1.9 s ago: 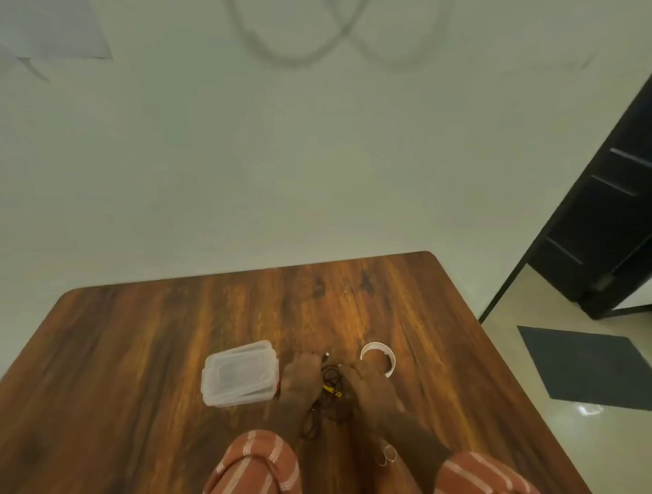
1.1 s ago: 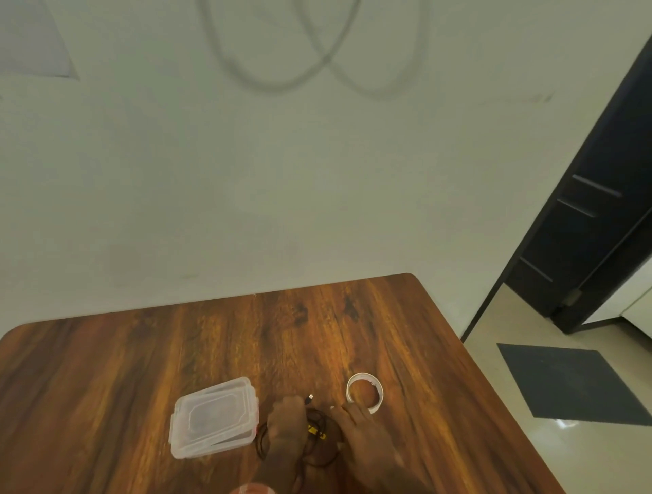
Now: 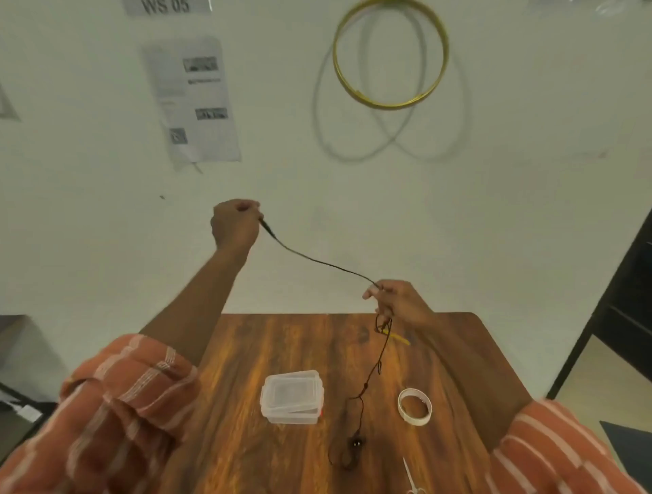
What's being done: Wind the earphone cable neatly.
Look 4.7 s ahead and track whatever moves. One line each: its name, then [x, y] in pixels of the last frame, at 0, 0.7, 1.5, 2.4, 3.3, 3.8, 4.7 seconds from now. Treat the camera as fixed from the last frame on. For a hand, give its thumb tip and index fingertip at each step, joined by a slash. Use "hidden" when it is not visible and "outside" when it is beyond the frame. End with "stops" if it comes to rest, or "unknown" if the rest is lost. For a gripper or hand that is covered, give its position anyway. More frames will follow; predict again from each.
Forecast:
black earphone cable with yellow tie: [385, 328] [347, 235] [381, 230] [372, 179] [350, 143] [364, 171] [333, 362]
left hand: [253, 221]/[258, 219] [306, 169]/[305, 191] [370, 166]/[366, 188] [313, 183]/[315, 210] [302, 121]/[308, 130] [319, 129]/[320, 137] [315, 221]/[318, 229]
right hand: [369, 284]/[363, 296] [321, 174]/[324, 192] [359, 173]/[361, 178] [343, 160]/[345, 165] [385, 189]/[384, 189] [350, 116]/[341, 134] [305, 204]/[312, 239]

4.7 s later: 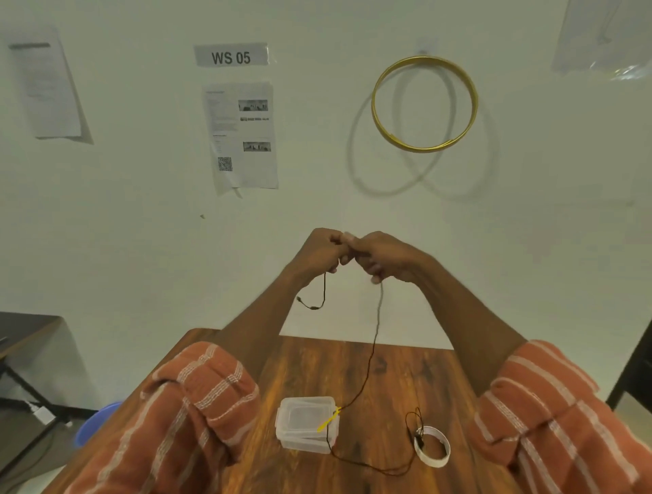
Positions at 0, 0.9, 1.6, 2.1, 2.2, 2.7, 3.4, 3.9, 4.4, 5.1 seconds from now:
black earphone cable with yellow tie: [365, 382] [430, 315] [315, 321] [362, 275] [359, 276] [388, 301] [397, 308] [303, 262] [368, 242] [358, 246]
left hand: [351, 249]/[353, 257] [313, 317]/[316, 332] [280, 196]/[285, 186] [265, 250]/[274, 245] [260, 254]/[270, 247] [353, 264]/[384, 275] [332, 271]/[352, 292] [256, 144]/[278, 147] [355, 253]/[382, 266] [339, 192]/[347, 194]
right hand: [344, 233]/[347, 265] [418, 229]/[421, 239] [328, 332]/[316, 346] [384, 263]/[373, 276] [386, 266]/[373, 279] [369, 215]/[360, 230] [379, 215]/[369, 227] [328, 309]/[317, 317] [393, 192]/[381, 202] [383, 258]/[370, 260]

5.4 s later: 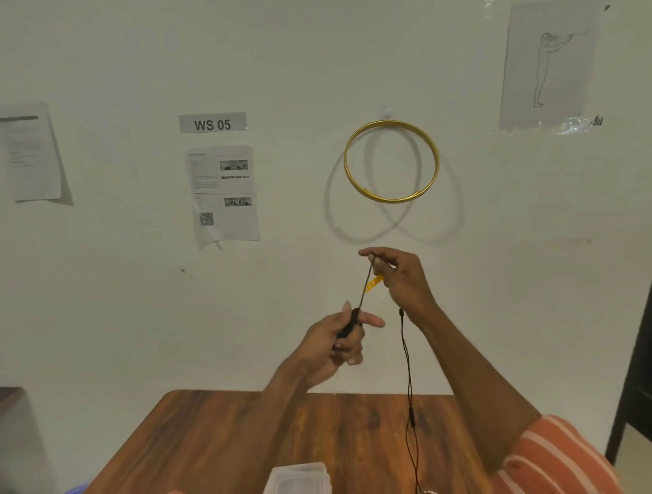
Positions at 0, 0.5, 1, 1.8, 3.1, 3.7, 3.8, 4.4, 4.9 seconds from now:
black earphone cable with yellow tie: [360, 306] [301, 288] [341, 344] [338, 354] [344, 350] [339, 412] [343, 413] [340, 434] [351, 439]
left hand: [354, 304]/[386, 326] [291, 246]/[302, 248] [341, 320]/[380, 332] [339, 341]/[360, 349] [338, 337]/[348, 359] [345, 354]/[358, 390] [350, 357]/[361, 392] [342, 364]/[347, 412] [345, 409]/[353, 422]
right hand: [374, 258]/[362, 255] [347, 356]/[335, 350] [355, 293]/[347, 297] [363, 318]/[349, 323] [349, 360]/[344, 358] [340, 379]/[332, 381] [342, 380]/[338, 391] [335, 390]/[325, 396] [351, 405]/[346, 411]

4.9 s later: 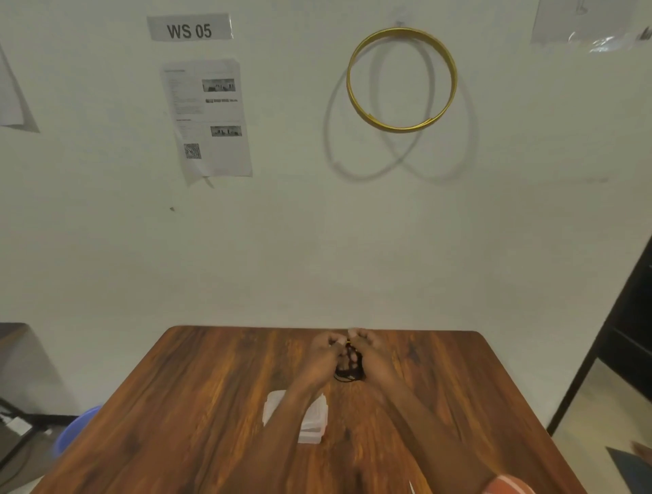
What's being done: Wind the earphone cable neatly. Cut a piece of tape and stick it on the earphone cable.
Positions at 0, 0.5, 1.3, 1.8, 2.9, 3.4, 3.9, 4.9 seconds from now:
black earphone cable with yellow tie: [348, 367] [357, 424] [358, 459] stops
roll of white tape: [415, 421] [415, 421] [415, 421] [415, 421] [368, 358] [358, 337] [356, 337] [361, 414]
left hand: [342, 340]/[350, 352] [353, 408]/[354, 404] [347, 456]/[351, 446] [351, 464]/[343, 439] [367, 365]/[364, 345] [343, 328]/[349, 329] [336, 310]/[339, 311] [336, 378]/[338, 369]
right hand: [348, 337]/[344, 342] [357, 412]/[358, 407] [359, 458]/[356, 451] [385, 444]/[387, 431] [367, 377]/[365, 367] [352, 351]/[353, 342] [351, 335]/[354, 322] outside

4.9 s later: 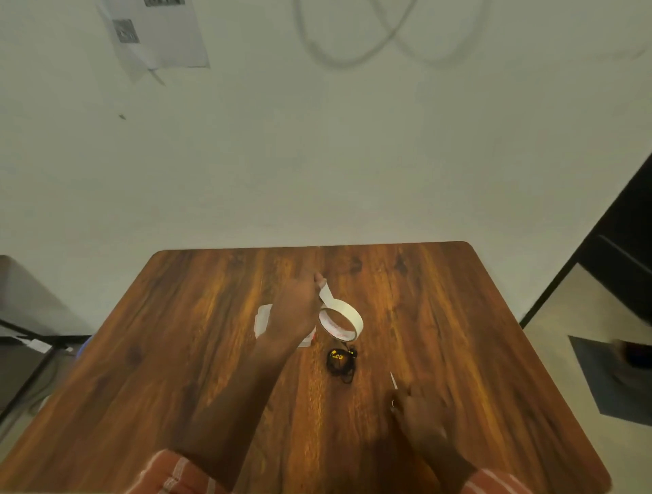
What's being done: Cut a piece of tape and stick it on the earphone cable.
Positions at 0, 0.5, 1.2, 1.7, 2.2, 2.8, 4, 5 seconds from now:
roll of white tape: [340, 320] [340, 312] [329, 278] [317, 278] [319, 284] [326, 278] [333, 259] [331, 262]
small metal scissors: [395, 388] [392, 382] [366, 325] [365, 328] [346, 326] [346, 327] [315, 286] [312, 279]
left hand: [317, 288]/[319, 281] [312, 285]/[315, 282] [302, 253]/[297, 247] [292, 260]/[284, 251] [290, 270]/[285, 264] [288, 254]/[291, 260] [285, 242]/[288, 244] [280, 246]/[284, 245]
right hand: [395, 404]/[397, 389] [397, 451]/[392, 450] [375, 324]/[357, 319] [367, 323]/[348, 320] [360, 331]/[349, 330] [344, 323]/[333, 324] [306, 287]/[292, 305] [307, 276]/[298, 290]

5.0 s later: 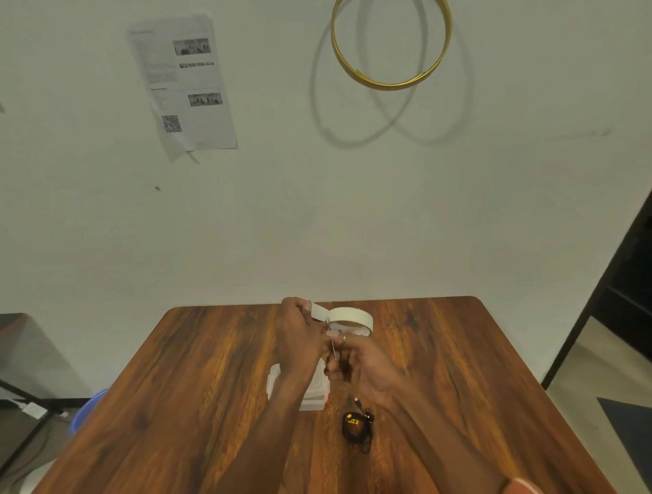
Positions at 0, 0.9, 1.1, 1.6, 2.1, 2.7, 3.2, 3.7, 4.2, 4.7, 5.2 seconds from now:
black earphone cable with yellow tie: [357, 426] [357, 426] [357, 426] [357, 426] [357, 426] [357, 426] [358, 417] [361, 415] [355, 409] [361, 403] [362, 404]
roll of white tape: [349, 322] [352, 358] [357, 354] [392, 382] [451, 442] [454, 444] stops
small metal scissors: [332, 339] [443, 477] stops
small piece of white tape: hidden hidden hidden [324, 320] [346, 360] [371, 374] [428, 430] [409, 437] [364, 400] [360, 403] [361, 405]
left hand: [301, 307]/[305, 306] [329, 325]/[329, 320] [334, 321]/[335, 321] [313, 314]/[317, 311] [340, 358]/[348, 355] [365, 370]/[376, 369] [369, 428]/[345, 415] [359, 418]/[363, 420] [350, 381]/[352, 374] [364, 400]/[364, 391] [355, 389]/[365, 392]
right hand: [328, 336]/[319, 350] [377, 390]/[393, 364] [348, 360]/[356, 336] [388, 385]/[383, 374] [423, 424]/[438, 425] [376, 375]/[373, 377] [426, 430]/[429, 436] [406, 436]/[406, 440] [363, 404]/[364, 406] [361, 410]/[366, 413] [357, 409]/[361, 409]

